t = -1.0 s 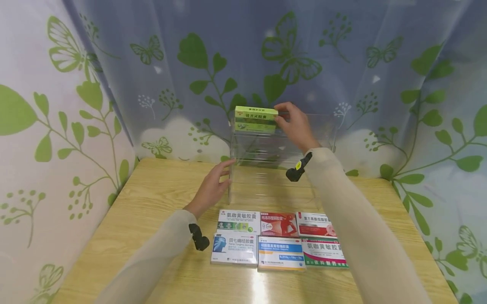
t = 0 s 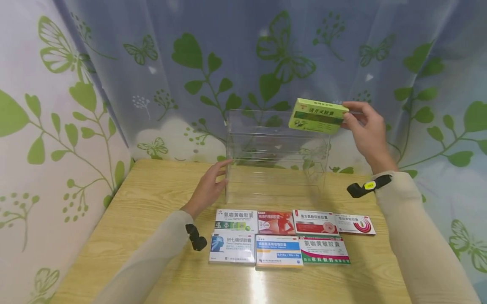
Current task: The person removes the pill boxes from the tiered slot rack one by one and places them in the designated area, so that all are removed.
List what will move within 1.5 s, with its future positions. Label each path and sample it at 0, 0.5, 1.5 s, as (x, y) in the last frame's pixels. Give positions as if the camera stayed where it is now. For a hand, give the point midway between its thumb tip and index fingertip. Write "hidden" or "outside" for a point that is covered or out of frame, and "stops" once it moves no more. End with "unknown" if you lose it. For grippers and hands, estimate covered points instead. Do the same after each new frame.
green pill box: (318, 117) (355, 163) (372, 250)
right hand: (339, 112) (372, 157) (378, 231)

